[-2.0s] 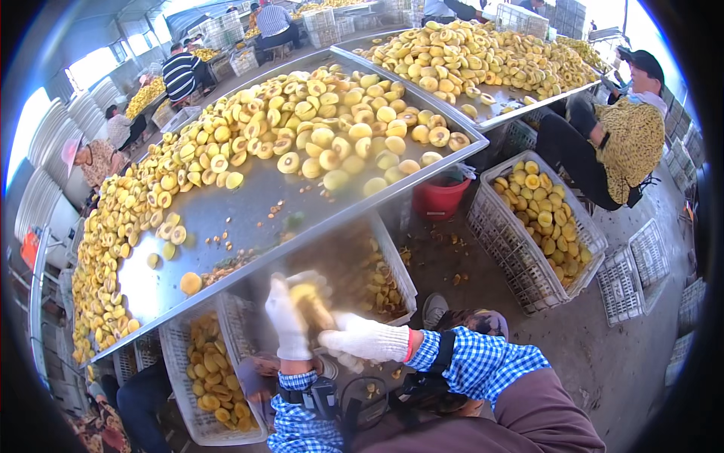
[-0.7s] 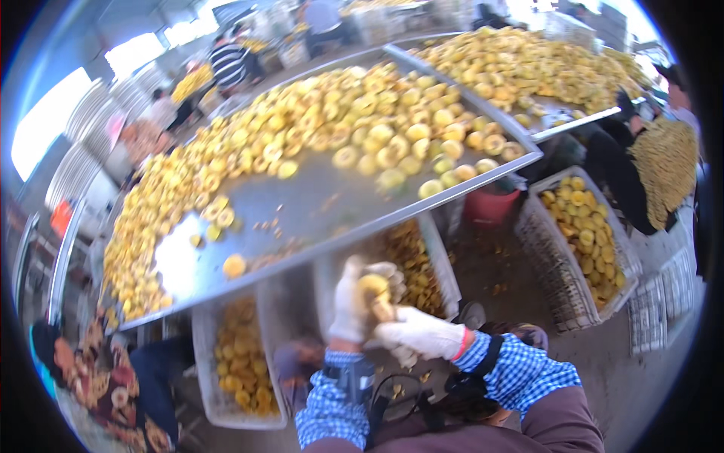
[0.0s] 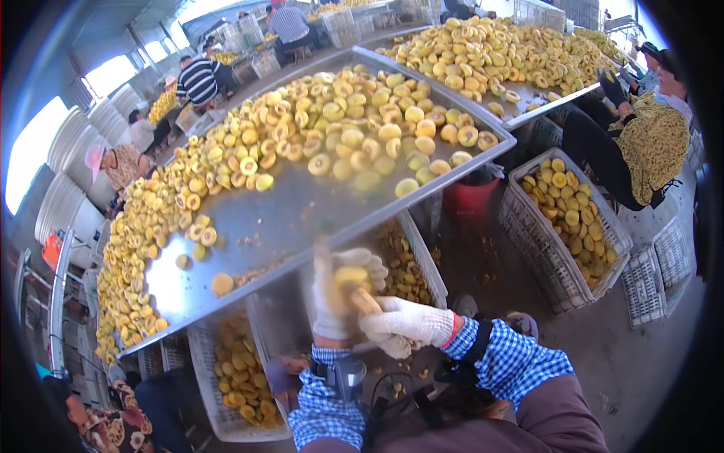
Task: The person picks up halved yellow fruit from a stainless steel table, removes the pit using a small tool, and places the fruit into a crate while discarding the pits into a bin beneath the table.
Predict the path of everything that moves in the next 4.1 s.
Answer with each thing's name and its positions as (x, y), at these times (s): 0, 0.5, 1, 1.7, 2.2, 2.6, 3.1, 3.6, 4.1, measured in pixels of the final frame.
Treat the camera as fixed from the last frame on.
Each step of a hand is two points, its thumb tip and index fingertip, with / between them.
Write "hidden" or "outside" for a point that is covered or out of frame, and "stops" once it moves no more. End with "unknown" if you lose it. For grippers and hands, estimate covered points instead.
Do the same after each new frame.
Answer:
wooden-handled pitting knife: (363, 301) (372, 299) (406, 273) (417, 256) (393, 265) (397, 269) (391, 276) (389, 275) (389, 282)
yellow peach half: (351, 279) (301, 298) hidden hidden hidden hidden hidden hidden hidden
yellow peach half: hidden hidden hidden (333, 191) (379, 241) (377, 244) (377, 251) (381, 252) (382, 262)
left hand: (317, 249)/(366, 257) (269, 280)/(302, 272) (337, 196)/(333, 190) (324, 186)/(332, 181) (358, 222)/(383, 220) (344, 228)/(380, 224) (344, 229)/(378, 227) (348, 231)/(383, 230) (363, 226)/(396, 245)
right hand: (364, 325)/(377, 331) (378, 323)/(394, 325) (399, 297)/(396, 295) (407, 280)/(410, 283) (389, 287)/(394, 270) (391, 288)/(396, 281) (391, 295)/(393, 292) (388, 295)/(392, 289) (389, 304)/(390, 311)

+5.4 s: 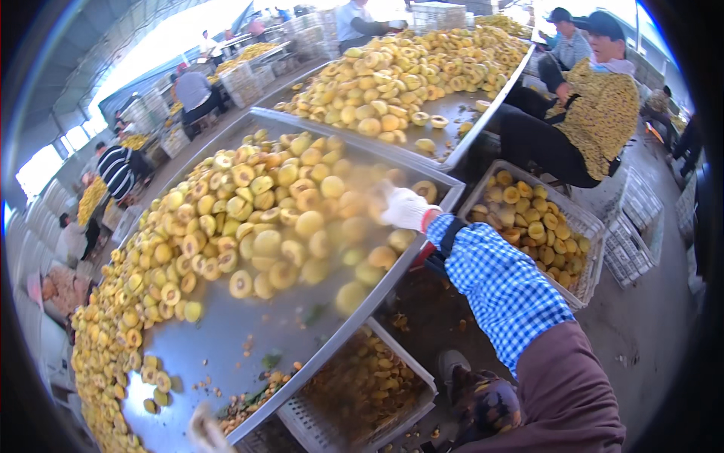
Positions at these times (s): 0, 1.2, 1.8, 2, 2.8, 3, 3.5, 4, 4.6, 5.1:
wooden-handled pitting knife: (381, 193) (374, 408) (370, 426) (371, 424) (374, 430) (375, 429) (375, 428) (377, 410) (382, 418) (381, 416)
yellow peach half: hidden (343, 394) (341, 405) (343, 396) (342, 396) (347, 394) (351, 397) (355, 387) (367, 394) (365, 390)
left hand: (208, 416)/(205, 406) (294, 384)/(332, 362) (308, 409)/(327, 389) (300, 380)/(334, 373) (306, 398)/(326, 378) (311, 392)/(337, 379) (313, 394)/(339, 378) (313, 385)/(342, 365) (348, 389)/(358, 377) (326, 367)/(370, 364)
right hand: (377, 208)/(380, 192) (367, 432)/(374, 411) (374, 449)/(383, 451) (370, 449)/(381, 449) outside (378, 451)/(388, 452) (379, 450)/(392, 451) (384, 432)/(391, 425) (384, 439)/(395, 440) (387, 438)/(391, 436)

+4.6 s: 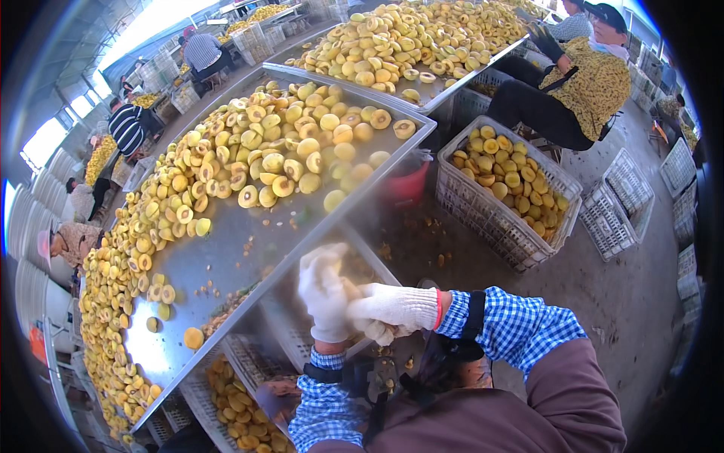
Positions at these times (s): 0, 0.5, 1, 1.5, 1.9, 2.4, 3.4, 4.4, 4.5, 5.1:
wooden-handled pitting knife: (348, 290) (349, 295) (349, 298) (343, 307) (345, 269) (350, 156) (335, 268) (334, 300) (335, 300) (333, 317)
yellow peach half: (338, 270) (339, 275) (338, 277) (249, 338) hidden hidden hidden hidden hidden hidden
yellow peach half: hidden hidden hidden hidden hidden hidden (325, 266) (314, 287) (314, 287) (319, 294)
left hand: (322, 260)/(333, 256) (308, 251)/(345, 250) (312, 251)/(339, 254) (214, 329)/(229, 315) (190, 410)/(187, 410) (240, 286)/(247, 281) (312, 281)/(321, 259) (279, 279)/(309, 261) (279, 280)/(308, 262) (297, 270)/(331, 267)
right hand: (349, 313)/(358, 315) (352, 318)/(357, 320) (354, 309)/(361, 308) (362, 324)/(361, 315) (358, 281)/(360, 269) (357, 171)/(362, 160) (336, 286)/(339, 267) (341, 325)/(344, 304) (340, 325)/(343, 304) (347, 334)/(367, 337)

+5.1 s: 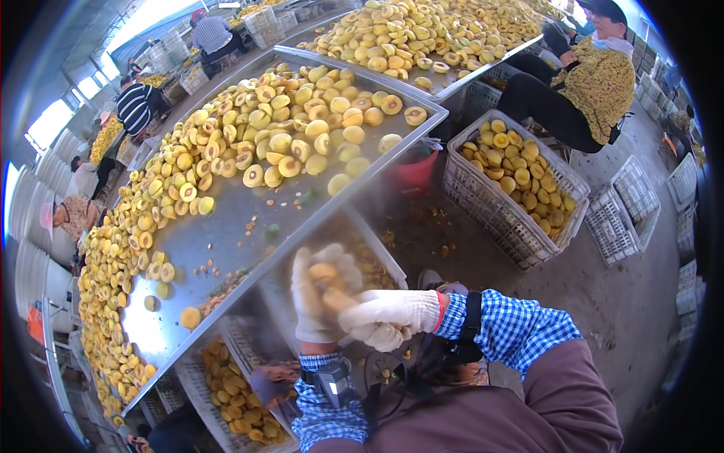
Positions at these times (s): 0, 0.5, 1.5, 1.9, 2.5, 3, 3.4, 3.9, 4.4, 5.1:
wooden-handled pitting knife: (336, 299) (379, 144) (332, 236) (331, 284) (334, 296) (334, 301) (331, 307) (348, 286) (330, 168) (326, 255)
yellow peach half: (415, 116) (415, 116) (299, 254) (303, 272) (313, 269) (316, 278) (322, 281) (215, 378) hidden hidden
left hand: (302, 250)/(337, 249) (187, 375)/(183, 383) (277, 259)/(290, 234) (278, 273)/(292, 245) (278, 267)/(309, 248) (273, 261)/(318, 250) (286, 259)/(325, 258) (194, 369)/(196, 366) (236, 285)/(240, 278) (272, 264)/(287, 248)
right hand: (349, 318)/(370, 322) (391, 161)/(392, 154) (328, 262)/(331, 254) (330, 306)/(331, 298) (336, 320)/(339, 299) (340, 325)/(353, 330) (341, 326)/(358, 327) (362, 284)/(361, 275) (341, 191)/(346, 176) (325, 275)/(332, 267)

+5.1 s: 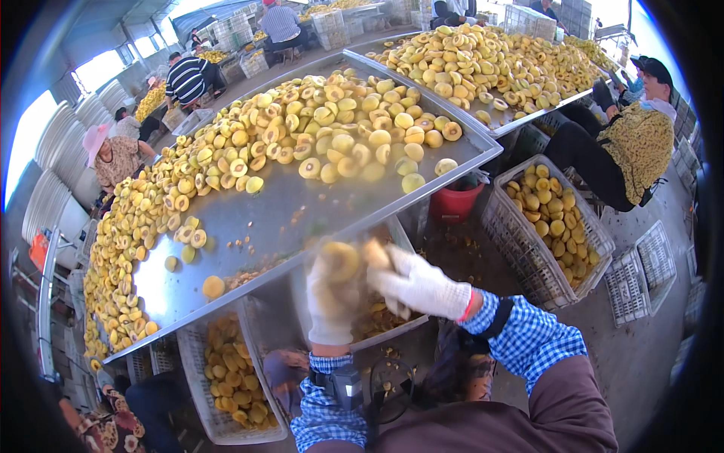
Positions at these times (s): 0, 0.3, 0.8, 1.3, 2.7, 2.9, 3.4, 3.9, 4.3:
wooden-handled pitting knife: (376, 255) (361, 293) (357, 306) (365, 312) (307, 327) (307, 328) (307, 337) (324, 329) (325, 330)
yellow peach half: (339, 262) (342, 276) (342, 286) (350, 288) (298, 298) (299, 299) (294, 315) (308, 310) (316, 311)
left hand: (321, 252)/(337, 241) (306, 264)/(332, 253) (307, 266)/(337, 260) (325, 259)/(355, 268) (273, 280)/(296, 282) (273, 284)/(292, 281) (251, 296)/(299, 287) (267, 294)/(306, 284) (286, 280)/(326, 287)
right hand: (372, 273)/(377, 268) (358, 316)/(370, 307) (358, 330)/(364, 312) (362, 336)/(370, 345) (318, 338)/(328, 336) (317, 343)/(327, 340) (318, 356)/(336, 359) (326, 346)/(332, 345) (328, 353)/(337, 360)

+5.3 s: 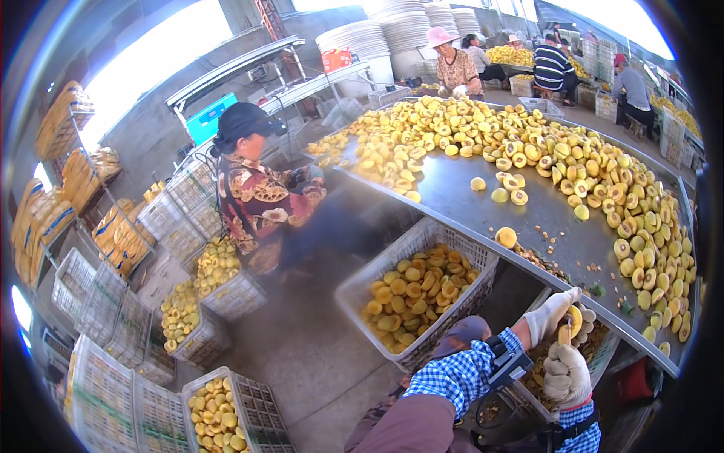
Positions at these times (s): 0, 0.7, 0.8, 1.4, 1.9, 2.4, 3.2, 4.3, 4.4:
wooden-handled pitting knife: (565, 333) (588, 357) (616, 345) (666, 324) (652, 302) (582, 345) (556, 355) (680, 333) (681, 329)
greenish-yellow peach half: (649, 334) (649, 334) (649, 334) (649, 334) (639, 319) (563, 321) (561, 337) hidden hidden
yellow peach half: (664, 349) (664, 349) (664, 349) (664, 349) (664, 349) (664, 349) (664, 349) (657, 342) (650, 332)
left hand: (579, 288)/(587, 314) (462, 254)/(449, 249) (496, 254)/(488, 249) (568, 306)/(571, 308) (593, 307)/(593, 321) (557, 293)/(575, 301) (565, 300)/(575, 325) (548, 268)/(549, 270) (573, 284)/(575, 288)
right hand: (563, 348)/(559, 356) (586, 373)/(594, 358) (611, 360)/(621, 342) (657, 335)/(666, 327) (646, 315)/(646, 305) (573, 356)/(571, 356) (546, 367)/(545, 381) (669, 339)/(672, 342) (671, 335)/(671, 336)

